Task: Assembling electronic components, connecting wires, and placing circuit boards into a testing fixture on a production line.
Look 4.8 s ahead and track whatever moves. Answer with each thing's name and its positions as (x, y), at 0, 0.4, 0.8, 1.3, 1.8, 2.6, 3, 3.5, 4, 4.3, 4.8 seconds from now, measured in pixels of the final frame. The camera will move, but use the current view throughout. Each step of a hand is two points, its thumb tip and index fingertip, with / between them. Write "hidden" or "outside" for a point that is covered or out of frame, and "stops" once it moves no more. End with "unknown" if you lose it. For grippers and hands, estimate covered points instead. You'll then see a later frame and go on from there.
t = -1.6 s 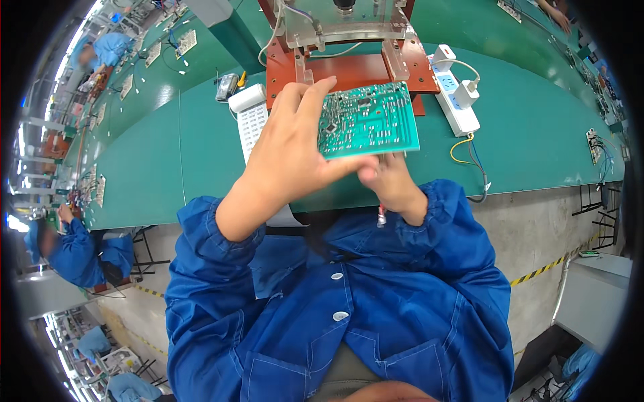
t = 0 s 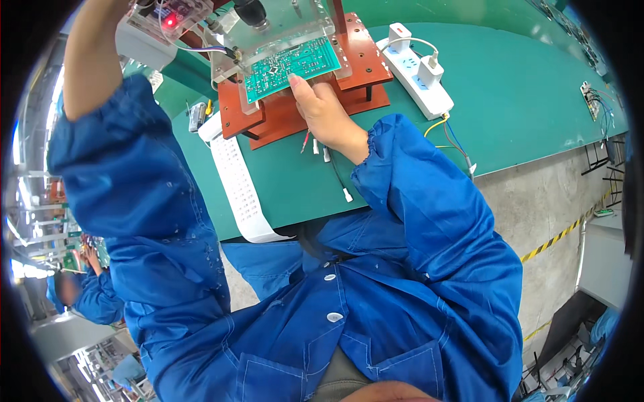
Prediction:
green circuit board with wires: (292, 68) (301, 68) (299, 68) (306, 57) (295, 65) (295, 65) (295, 65) (295, 65) (295, 65) (295, 65) (282, 75)
right hand: (291, 77)/(286, 95) (292, 79)/(303, 108) (312, 77)/(316, 117) (332, 62)/(319, 64) (266, 213)/(251, 207) (253, 220)/(245, 217) (251, 221)/(246, 218) (257, 226)/(250, 227) unknown

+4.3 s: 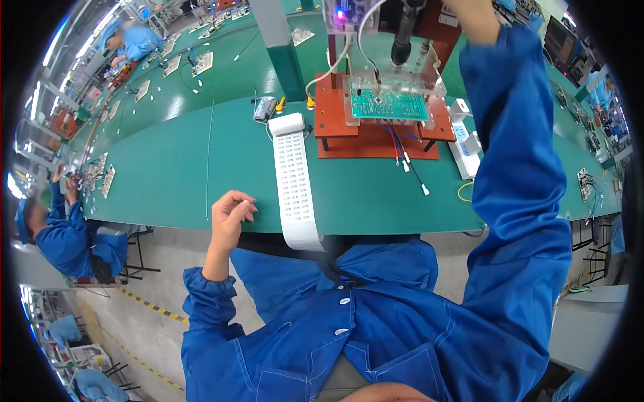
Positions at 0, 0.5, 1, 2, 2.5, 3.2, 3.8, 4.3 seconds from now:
green circuit board with wires: (388, 105) (375, 109) (379, 211) (382, 212) (381, 212) (385, 205) (388, 208) (523, 142)
left hand: (240, 209)/(245, 208) (252, 218)/(256, 212) (366, 255)/(370, 199) (360, 245)/(360, 203) (359, 245)/(359, 202) (360, 243)/(363, 198) (363, 236)/(359, 190) (359, 268)/(366, 257)
right hand: outside (414, 121)/(404, 114) (388, 185)/(375, 164) (411, 203)/(413, 202) unknown

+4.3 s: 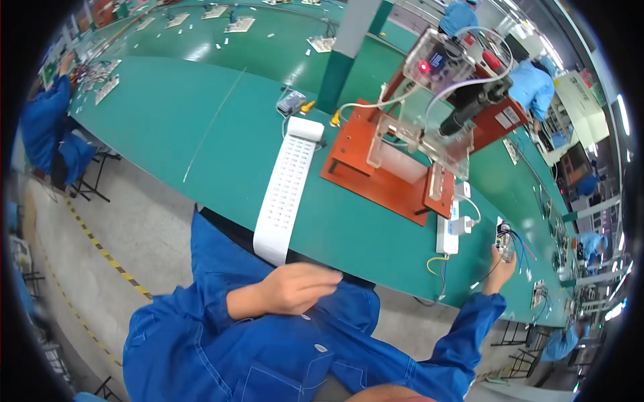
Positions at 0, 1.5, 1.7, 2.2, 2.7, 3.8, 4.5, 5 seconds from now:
green circuit board with wires: (505, 242) (464, 125) (464, 125) (464, 125) (464, 125) hidden hidden hidden
thin dark wire with white connector: hidden (452, 217) (452, 221) (454, 214) (471, 208) (459, 192) stops
right hand: (492, 245)/(512, 245) (454, 204)/(459, 207) (450, 210)/(457, 213) (454, 211)/(459, 214) (471, 197)/(471, 197) (465, 203)/(463, 192) stops

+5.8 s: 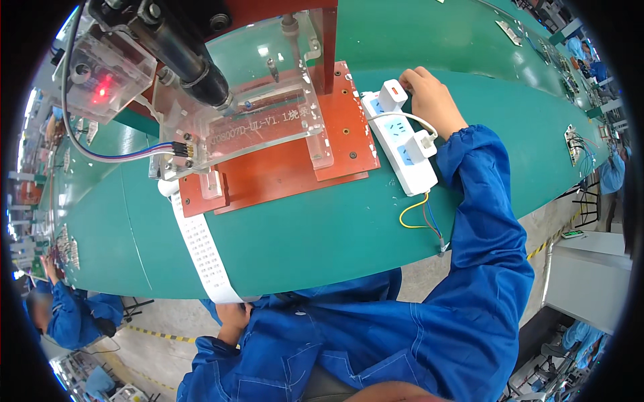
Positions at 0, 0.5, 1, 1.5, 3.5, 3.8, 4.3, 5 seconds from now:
green circuit board with wires: hidden hidden hidden hidden (393, 19) (392, 24) (497, 59) (290, 347)
thin dark wire with white connector: (406, 88) (406, 93) (396, 82) hidden (406, 118) hidden hidden hidden
left hand: (247, 303)/(242, 288) (247, 303)/(242, 289) (250, 302)/(244, 287) (255, 298)/(244, 282) (288, 277)/(282, 285) (294, 273)/(287, 282) (239, 307)/(251, 341) (271, 318)/(243, 293)
right hand: (415, 92)/(405, 84) (417, 94)/(405, 87) (418, 93)/(408, 85) (432, 82)/(424, 73) (418, 17)/(409, 8) (405, 33)/(413, 30) (563, 146)/(555, 110) (300, 293)/(280, 261)

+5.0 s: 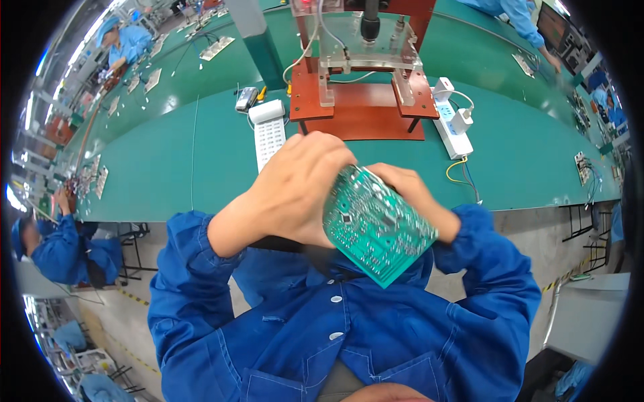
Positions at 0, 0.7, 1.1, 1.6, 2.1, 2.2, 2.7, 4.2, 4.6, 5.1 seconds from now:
green circuit board with wires: (376, 223) (374, 85) (370, 84) (366, 85) (371, 83) stops
white label strip roll: (270, 141) (270, 141) (270, 141) (270, 141) (270, 141) (270, 141) (276, 174) (275, 160) stops
red-handled fixture clamp lever: outside outside outside outside outside hidden hidden (411, 9) (407, 2) outside
left hand: (344, 222)/(350, 159) (338, 99)/(319, 72) outside outside (245, 236)/(240, 231) (267, 231)/(262, 223) (276, 204)/(295, 204) (261, 196)/(263, 198) (262, 194)/(264, 196) (260, 190)/(266, 194)
right hand: (369, 212)/(359, 178) (369, 91)/(363, 114) (364, 89)/(358, 116) (357, 95)/(347, 116) (373, 179)/(371, 161) (350, 195)/(344, 181) (299, 204)/(290, 191) (404, 18)/outside (415, 4)/outside (422, 85)/(410, 70)

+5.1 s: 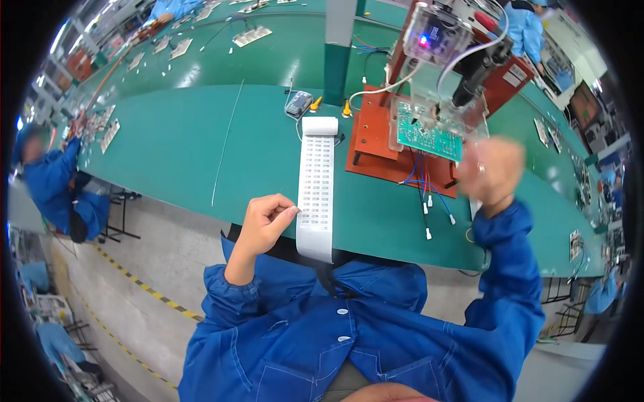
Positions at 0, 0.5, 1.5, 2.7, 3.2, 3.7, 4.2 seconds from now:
green circuit board with wires: (430, 134) (424, 181) (390, 242) (409, 241) (517, 169) (474, 97) (474, 97)
left hand: (291, 208)/(294, 213) (340, 251)/(354, 223) (367, 270)/(385, 221) (359, 278)/(369, 237) (280, 280)/(282, 275) (227, 336)/(228, 332) (178, 336)/(181, 331)
right hand: (473, 154)/(471, 140) (463, 185)/(462, 142) (415, 237)/(417, 234) (410, 279)/(426, 231) (512, 185)/(533, 174) (502, 148)/(502, 145) (482, 165)/(485, 163)

